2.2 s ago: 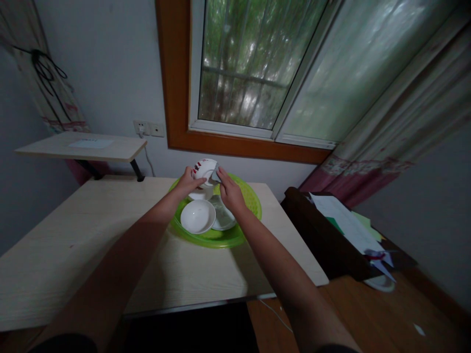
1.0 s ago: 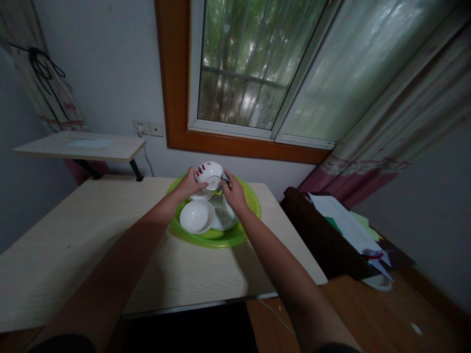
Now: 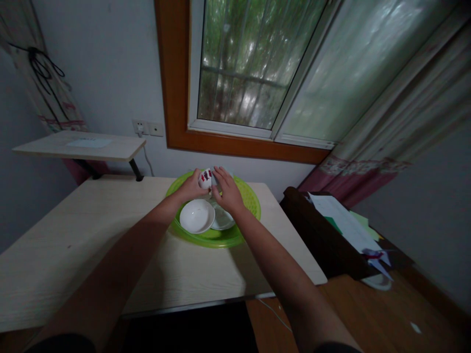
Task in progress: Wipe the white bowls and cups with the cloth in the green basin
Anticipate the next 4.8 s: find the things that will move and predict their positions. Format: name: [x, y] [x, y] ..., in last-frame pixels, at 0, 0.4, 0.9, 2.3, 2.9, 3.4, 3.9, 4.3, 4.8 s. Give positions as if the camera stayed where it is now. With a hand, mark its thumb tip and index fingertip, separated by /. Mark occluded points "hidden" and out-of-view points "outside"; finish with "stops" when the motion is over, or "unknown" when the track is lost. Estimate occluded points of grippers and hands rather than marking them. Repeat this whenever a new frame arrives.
small grey cloth: [216, 180] [228, 179] [231, 179] [219, 174] stops
right hand: [213, 187]/[211, 171] [218, 181]/[223, 170] [218, 183]/[227, 170] [218, 185]/[207, 173] [219, 185]/[210, 173] [224, 181]/[220, 169] [215, 188]/[207, 175] [224, 181]/[219, 169] [213, 189]/[205, 176]

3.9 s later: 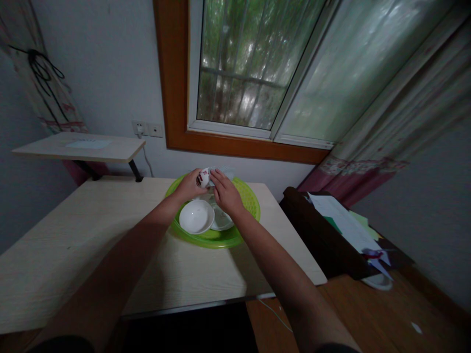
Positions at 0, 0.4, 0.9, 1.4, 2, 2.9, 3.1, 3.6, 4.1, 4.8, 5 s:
left hand: [208, 189]/[206, 176] [208, 186]/[203, 173] [206, 188]/[204, 174] [205, 181]/[198, 170] [210, 190]/[207, 178] [209, 188]/[205, 172] [209, 188]/[204, 173] [207, 190]/[203, 176] [209, 188]/[203, 176] [206, 185]/[199, 173] [206, 184]/[198, 172]
right hand: [214, 188]/[206, 176] [223, 181]/[218, 169] [213, 189]/[204, 177] [223, 181]/[220, 170] [215, 185]/[209, 172] [214, 186]/[226, 168] [216, 183]/[227, 166] [216, 188]/[207, 175] [228, 180]/[223, 174] [222, 183]/[217, 170] [223, 181]/[220, 172]

